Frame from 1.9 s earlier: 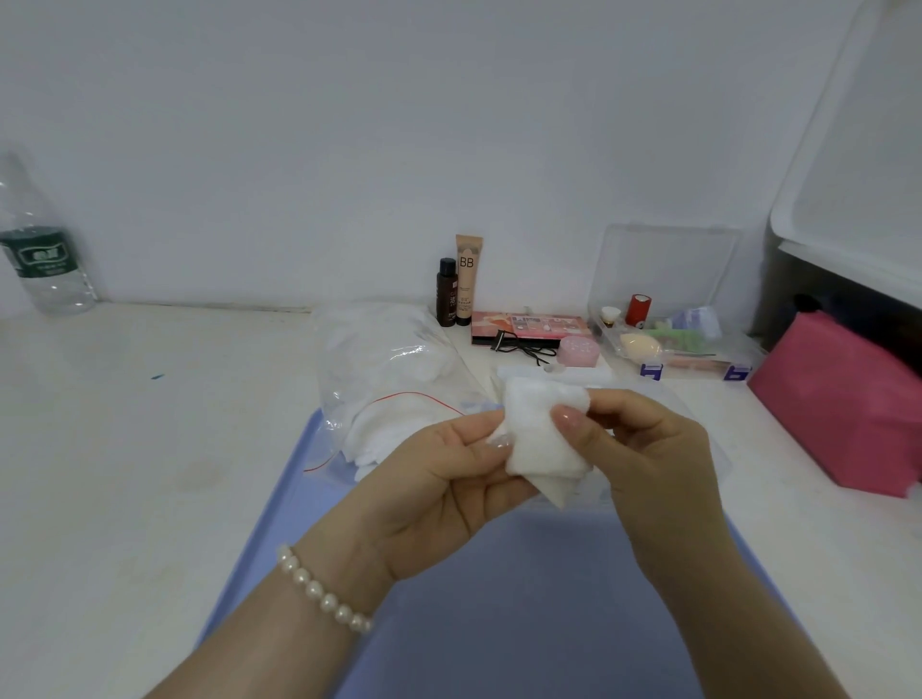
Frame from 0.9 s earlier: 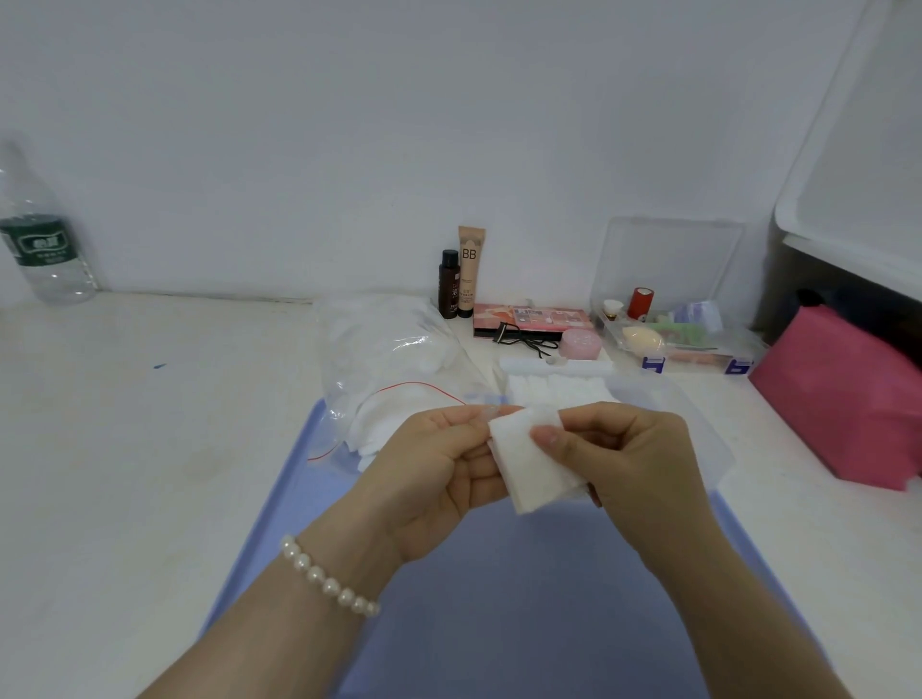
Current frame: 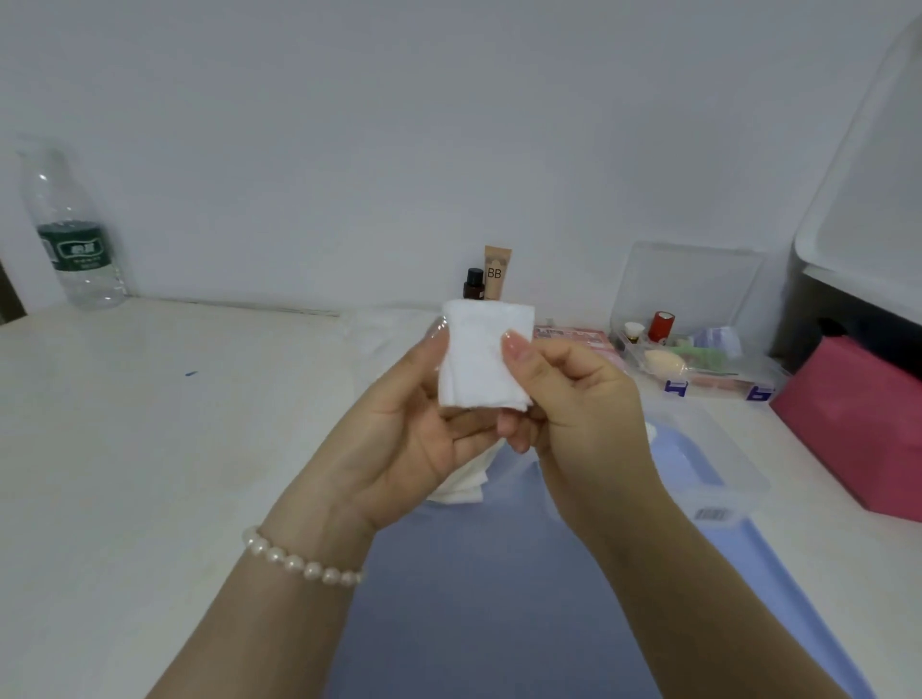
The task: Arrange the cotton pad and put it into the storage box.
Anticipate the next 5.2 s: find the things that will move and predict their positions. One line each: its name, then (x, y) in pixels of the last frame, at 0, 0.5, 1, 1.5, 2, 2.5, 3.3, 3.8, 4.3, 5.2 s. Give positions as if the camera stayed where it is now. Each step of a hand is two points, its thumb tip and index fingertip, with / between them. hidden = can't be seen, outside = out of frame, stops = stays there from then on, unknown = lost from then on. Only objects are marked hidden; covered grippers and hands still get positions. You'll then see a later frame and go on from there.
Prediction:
neat stack of white cotton pads: (486, 355) (407, 368) (413, 361) (427, 364) (454, 380) (508, 420) (537, 462) (547, 488) (565, 498) (540, 460)
loose bunch of white cotton pads: hidden hidden (441, 443) (491, 433) (567, 419) (617, 409) (637, 489) (627, 502) (633, 507) (634, 480)
left hand: (471, 322)/(520, 348) (395, 346)/(424, 344) (405, 338)/(438, 334) (416, 338)/(450, 333) (445, 352)/(476, 348) (506, 395)/(539, 393) (540, 430)/(567, 435) (551, 436)/(592, 449) (594, 496)/(615, 478) (545, 426)/(577, 424)
right hand: (509, 346)/(496, 365) (488, 460)/(457, 441) (438, 440)/(429, 416) (523, 451)/(523, 458) (586, 422)/(580, 426) (628, 411)/(607, 394) (626, 467)/(613, 464) (587, 468)/(592, 481) (585, 473)/(594, 490) (624, 447)/(612, 441)

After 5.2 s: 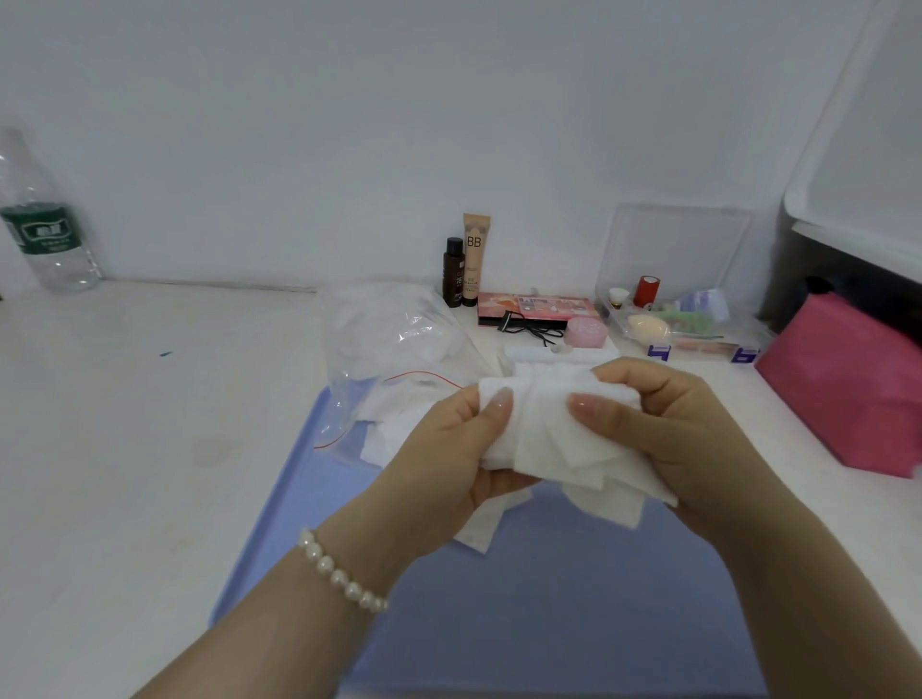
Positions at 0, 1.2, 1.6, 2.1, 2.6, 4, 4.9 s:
neat stack of white cotton pads: (507, 425) (528, 437) (529, 434) (518, 423) (507, 424) (472, 388) (496, 393)
loose bunch of white cotton pads: (591, 440) (589, 438) (595, 431) (590, 410) (574, 408) (526, 420) (535, 425)
left hand: (511, 390)/(544, 389) (529, 399)/(568, 399) (526, 393)/(567, 390) (506, 384)/(543, 384) (494, 375)/(532, 384) (493, 382)/(503, 360) (457, 357)/(524, 367)
right hand: (581, 406)/(570, 402) (560, 409)/(549, 403) (609, 412)/(593, 399) (600, 371)/(602, 422) (589, 405)/(593, 430) (521, 406)/(505, 432) (537, 394)/(501, 424)

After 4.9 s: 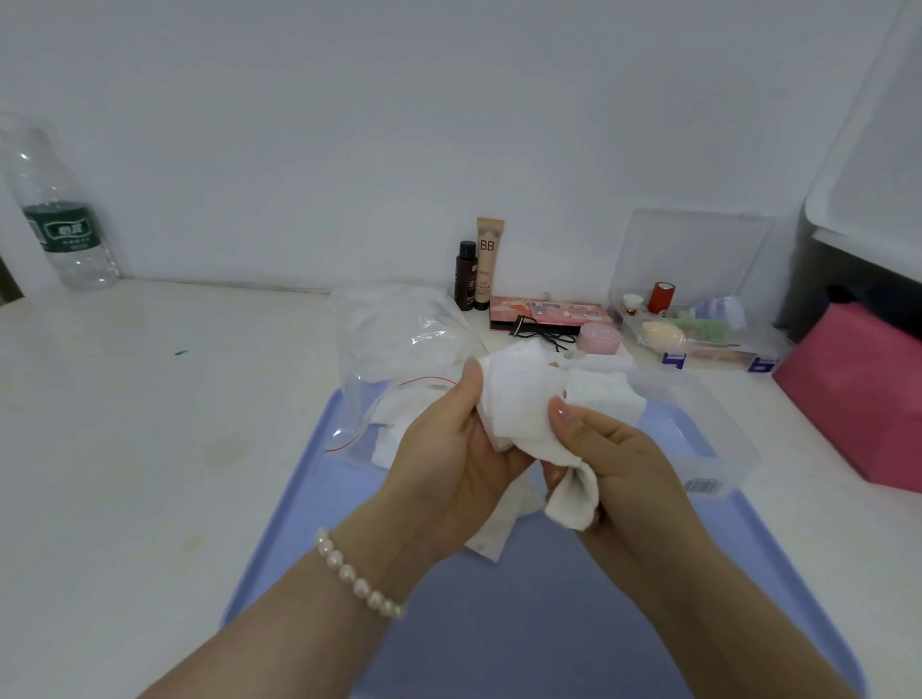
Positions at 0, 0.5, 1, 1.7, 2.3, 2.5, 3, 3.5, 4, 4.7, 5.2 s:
neat stack of white cotton pads: (510, 399) (499, 402) (503, 414) (558, 499) (562, 491) (557, 468) (559, 468) (566, 490) (561, 480) (553, 470) (561, 469)
loose bunch of white cotton pads: (550, 432) (542, 450) (589, 397) (632, 488) (647, 496) (659, 472) (686, 432) (630, 490) (646, 489) (563, 468) (569, 464)
left hand: (472, 362)/(539, 373) (516, 389)/(547, 391) (497, 381)/(524, 380) (558, 431)/(595, 457) (587, 477)/(603, 458) (575, 458)/(601, 439) (563, 433)/(590, 445) (559, 420)/(597, 443) (583, 457)/(606, 454) (567, 433)/(596, 440) (544, 404)/(588, 432)
right hand: (554, 401)/(515, 430) (520, 423)/(539, 401) (604, 378)/(611, 388) (586, 452)/(601, 461) (573, 449)/(587, 454) (608, 456)/(599, 450) (673, 378)/(648, 395) (571, 440)/(572, 447) (601, 394)/(587, 416) (584, 452)/(574, 443) (567, 428)/(569, 422)

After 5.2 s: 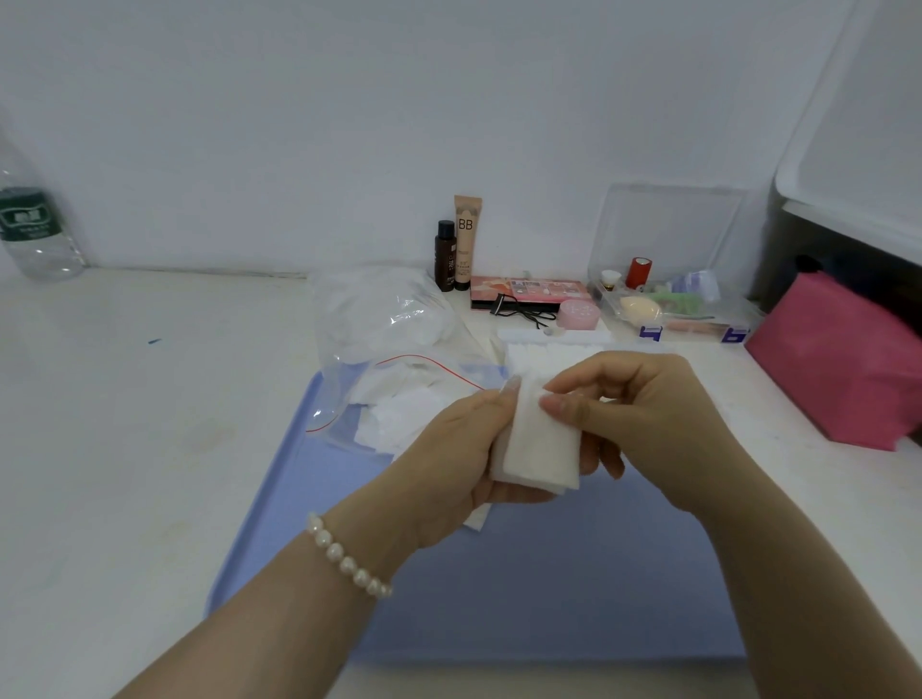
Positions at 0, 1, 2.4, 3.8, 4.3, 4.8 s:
neat stack of white cotton pads: (539, 438) (460, 372) (482, 381) (529, 441) (533, 453) (537, 447)
few overlapping white cotton pads: (477, 517) (453, 481) (507, 399) (556, 416) (564, 424) (568, 411)
left hand: (521, 375)/(564, 401) (482, 348)/(495, 343) (471, 348)/(503, 353) (528, 390)/(545, 400) (514, 372)/(553, 406) (574, 463)/(568, 423)
right hand: (544, 397)/(545, 392) (458, 456)/(470, 409) (499, 410)/(527, 406) (556, 398)/(561, 388) (530, 418)/(542, 407) (527, 403)/(540, 406)

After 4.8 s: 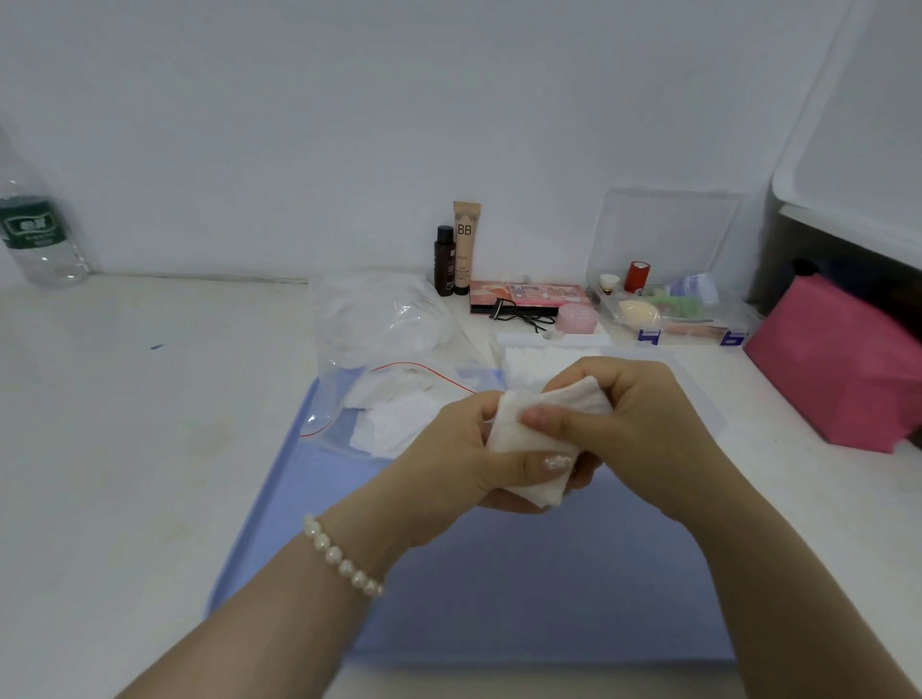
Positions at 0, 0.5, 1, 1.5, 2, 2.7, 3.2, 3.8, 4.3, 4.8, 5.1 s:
neat stack of white cotton pads: (533, 450) (525, 437) (540, 454) (539, 460) (544, 460) (615, 348) (635, 376) (627, 384) (636, 377) stops
few overlapping white cotton pads: (559, 414) (621, 343) (549, 447) (543, 454) hidden hidden hidden hidden hidden hidden hidden
fanned bunch of white cotton pads: hidden hidden hidden hidden hidden hidden (408, 410) (408, 410) (408, 410) (408, 410) (335, 417)
clear plastic zip bag: (388, 359) (388, 359) (388, 359) (388, 359) (388, 359) (388, 359) (388, 359) (388, 359) (379, 340) (370, 342) (369, 349)
left hand: (569, 466)/(564, 426) (555, 443)/(558, 417) (543, 425)/(566, 424) (535, 388)/(560, 415) (556, 503)/(556, 427) (534, 407)/(524, 343) (559, 468)/(559, 432) (558, 474)/(555, 416) (411, 390)/(403, 425) (358, 366)/(398, 372) (356, 364)/(392, 367)
right hand: (522, 406)/(535, 409) (645, 317)/(638, 324) (531, 408)/(541, 405) (527, 416)/(534, 412) (557, 357)/(571, 395) (612, 346)/(649, 331) (632, 361)/(655, 340) (611, 350)/(627, 355) (491, 372)/(464, 381) (359, 443)/(389, 395) (414, 431)/(418, 418)

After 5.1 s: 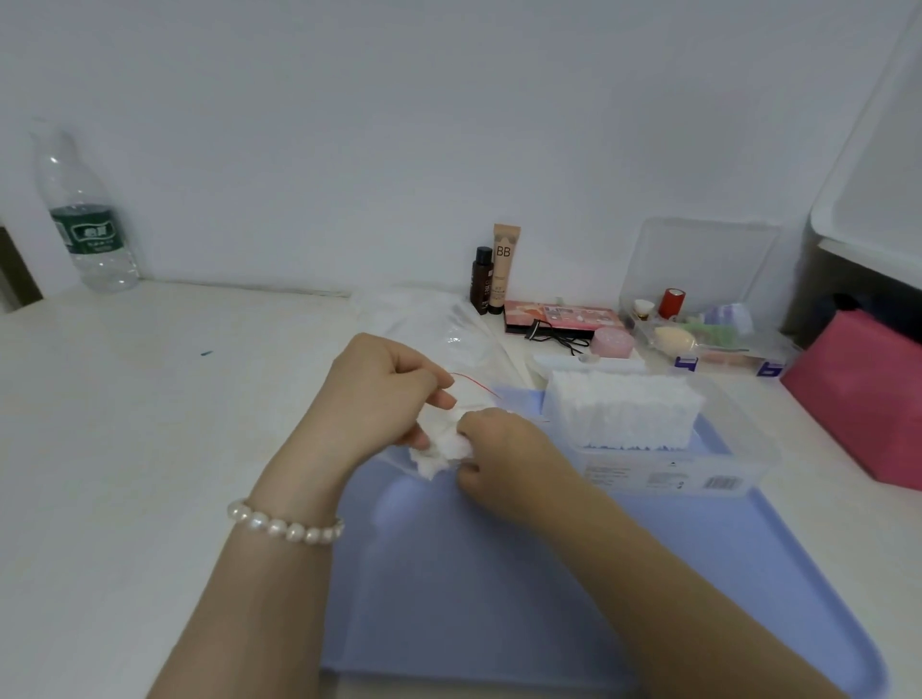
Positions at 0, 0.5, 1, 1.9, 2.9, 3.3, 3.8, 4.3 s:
fanned bunch of white cotton pads: (444, 435) (453, 449) (477, 400) (597, 381) (667, 401) (637, 398) (650, 375) (653, 370)
left hand: (418, 381)/(454, 385) (431, 390)/(468, 397) (439, 427)/(454, 453) (524, 421)/(504, 434) (571, 428)/(561, 385) (537, 378)/(564, 386) (491, 352)/(528, 350) (524, 383)/(544, 363)
right hand: (461, 449)/(464, 436) (459, 433)/(465, 425) (527, 442)/(514, 417) (583, 380)/(577, 364) (581, 384)/(564, 405) (564, 401)/(550, 405) (607, 366)/(595, 359) (613, 343)/(603, 339)

